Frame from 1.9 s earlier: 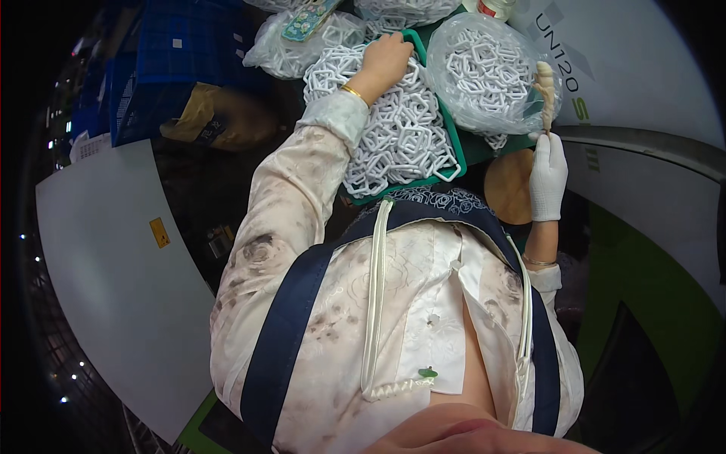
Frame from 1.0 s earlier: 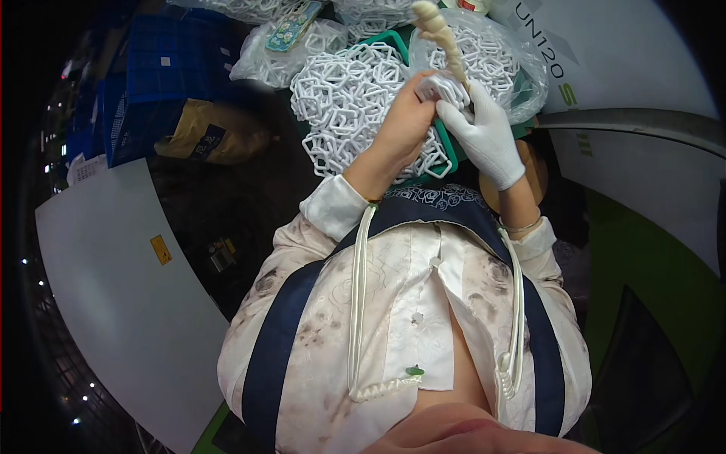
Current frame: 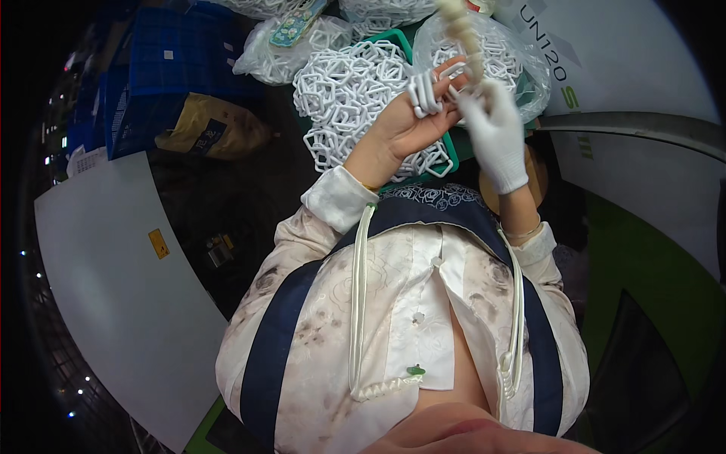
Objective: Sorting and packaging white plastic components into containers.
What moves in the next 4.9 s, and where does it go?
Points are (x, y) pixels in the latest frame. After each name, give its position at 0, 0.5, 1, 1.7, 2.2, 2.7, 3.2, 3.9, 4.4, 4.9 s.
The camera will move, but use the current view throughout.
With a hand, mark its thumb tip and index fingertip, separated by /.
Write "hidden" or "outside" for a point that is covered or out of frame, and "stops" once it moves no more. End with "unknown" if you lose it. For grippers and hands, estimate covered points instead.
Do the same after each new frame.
trimming tool with cream wrapped handle: (466, 36) (444, 41) (523, 68) (552, 76) (534, 96) (539, 129) (531, 129) (520, 85) (519, 88) (467, 86)
bunch of white plastic links: (431, 92) (429, 90) (416, 57) hidden hidden hidden hidden hidden hidden hidden
left hand: (444, 79)/(462, 62) (439, 81)/(455, 64) (407, 48)/(415, 27) (391, 80)/(382, 47) (366, 123)/(367, 104) (368, 76)/(371, 64) (369, 52)/(372, 44) (382, 45)/(386, 42) (385, 62)/(390, 58) (371, 62)/(374, 54)
right hand: (460, 97)/(467, 92) (443, 101)/(463, 85) (526, 111)/(516, 112) (554, 118)/(545, 119) (543, 134)/(534, 136) (539, 167)/(532, 169) (530, 169)/(523, 171) (533, 127)/(524, 131) (531, 129)/(523, 132) (491, 124)/(488, 123)

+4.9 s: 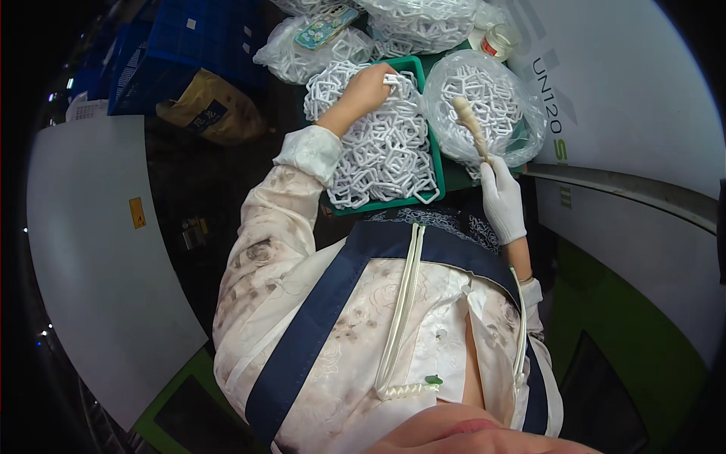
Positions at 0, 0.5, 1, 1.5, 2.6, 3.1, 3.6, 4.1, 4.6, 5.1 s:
trimming tool with cream wrapped handle: (472, 127) (432, 99) (474, 81) (483, 116) (497, 90) (530, 119) (525, 142) (527, 143) (522, 145) (517, 139)
bunch of white plastic links: (397, 83) (427, 93) (455, 124) (422, 104) (454, 122) (423, 91) hidden hidden hidden hidden
left hand: (388, 85)/(392, 78) (417, 91)/(420, 80) (453, 118)/(456, 104) (434, 92)/(454, 93) (457, 121)/(475, 108) (435, 79)/(452, 62) (464, 120)/(478, 106) (478, 136)/(489, 108) (459, 138)/(463, 133) (476, 98)/(480, 94)
right hand: (486, 165)/(483, 163) (457, 141)/(450, 139) (456, 136)/(470, 121) (480, 155)/(478, 154) (477, 141)/(488, 140) (521, 159)/(506, 164) (525, 172)/(514, 174) stops

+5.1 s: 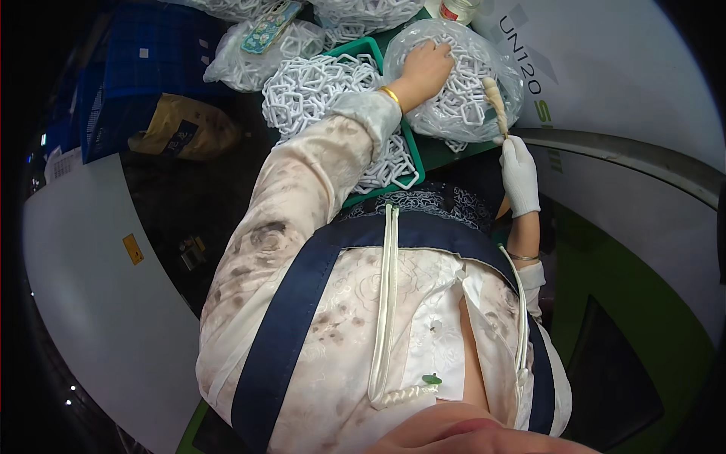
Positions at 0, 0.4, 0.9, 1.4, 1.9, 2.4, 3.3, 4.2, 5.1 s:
trimming tool with cream wrapped handle: (496, 106) (502, 92) (525, 93) (518, 98) (514, 104) (498, 96) (457, 87) (450, 99) (495, 90)
small bunch of white plastic links: hidden hidden hidden hidden hidden hidden (377, 66) (389, 96) outside
left hand: (445, 68)/(449, 63) (447, 58)/(450, 64) (453, 105)/(456, 85) (436, 115)/(440, 96) (386, 86)/(386, 74) (313, 67)/(316, 54) (365, 63)/(367, 61) (380, 95)/(380, 97) outside
right hand: (507, 141)/(497, 142) (503, 132)/(493, 128) (522, 131)/(511, 130) (519, 138)/(506, 136) (517, 142)/(504, 143) (504, 132)/(494, 131) (472, 133)/(460, 131) (463, 145)/(460, 140) (488, 129)/(475, 128)

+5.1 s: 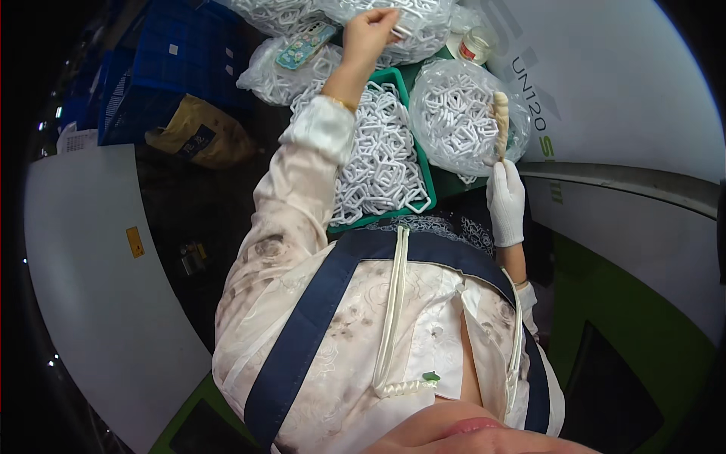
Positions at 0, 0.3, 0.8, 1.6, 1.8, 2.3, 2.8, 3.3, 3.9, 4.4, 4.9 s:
trimming tool with cream wrapped handle: (501, 124) (488, 100) (517, 114) (524, 120) (521, 121) (516, 122) (477, 114) (499, 127) (492, 133) (487, 130) (478, 133)
small bunch of white plastic links: (399, 30) (455, 98) (450, 93) hidden hidden hidden hidden hidden hidden hidden hidden
left hand: (389, 15)/(390, 13) (439, 85)/(446, 85) (441, 88)/(446, 90) (448, 130)/(448, 108) (451, 145)/(451, 125) (432, 147)/(430, 137) (388, 118)/(391, 114) (347, 94)/(350, 90) (362, 100)/(362, 98) (388, 100)/(391, 94) (377, 94)/(381, 85)
right hand: (494, 158)/(482, 157) (491, 143)/(478, 141) (520, 155)/(515, 153) (525, 160)/(515, 160) (523, 159)/(513, 161) (517, 159)/(509, 161) (490, 134)/(489, 138) (515, 153)/(515, 156) (506, 163)/(505, 162) (501, 160)/(499, 158) (494, 164)/(494, 162)

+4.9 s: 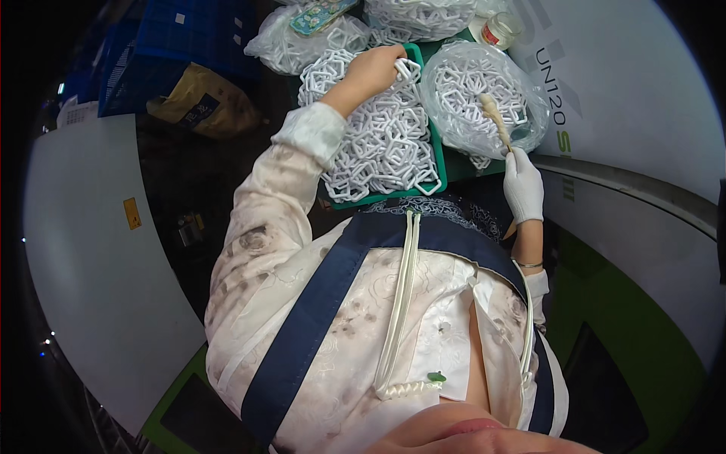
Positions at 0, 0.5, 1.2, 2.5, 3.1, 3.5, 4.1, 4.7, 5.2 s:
trimming tool with cream wrapped handle: (497, 120) (467, 90) (487, 80) (494, 82) (484, 89) (511, 90) (565, 105) (533, 92) (551, 99)
bunch of white plastic links: (406, 72) (431, 80) (467, 107) (455, 108) (451, 102) (453, 104) (474, 66) hidden hidden
left hand: (394, 69)/(400, 61) (424, 82)/(433, 68) (464, 97)/(476, 91) (466, 99)/(483, 92) (459, 99)/(471, 84) (454, 102)/(468, 87) (473, 72)/(483, 45) (458, 65)/(450, 48) (448, 37)/(447, 35)
right hand: (511, 154)/(510, 152) (474, 133)/(465, 129) (482, 134)/(482, 128) (480, 137)/(490, 131) (500, 133)/(492, 131) (509, 142)/(500, 138) (552, 151)/(546, 144) (521, 115)/(522, 119) (536, 121)/(534, 130)

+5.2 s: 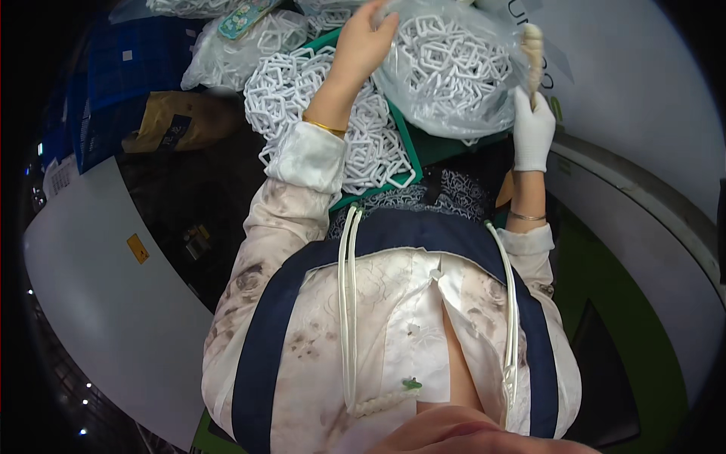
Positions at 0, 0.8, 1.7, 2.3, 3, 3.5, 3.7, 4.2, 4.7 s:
trimming tool with cream wrapped handle: (533, 61) (534, 74) (548, 92) (543, 88) (414, 75) (425, 88) (429, 73) (422, 73) (470, 83)
bunch of white plastic links: hidden hidden hidden (360, 60) (368, 90) (372, 88) (378, 95) (407, 120) hidden
left hand: (386, 11)/(387, 8) (457, 108)/(470, 94) (346, 82)/(348, 69) (345, 65)/(353, 56) (355, 93)/(362, 68) (360, 94)/(370, 63) (362, 91)/(374, 62) (403, 117)/(419, 95) (363, 52)/(370, 45)
right hand: (517, 91)/(516, 99) (521, 104)/(523, 111) (533, 120)/(538, 120) (527, 118)/(529, 117) (426, 132)/(419, 135) (448, 136)/(443, 139) (445, 135)/(438, 134) (425, 135)/(428, 115) (462, 131)/(462, 127)

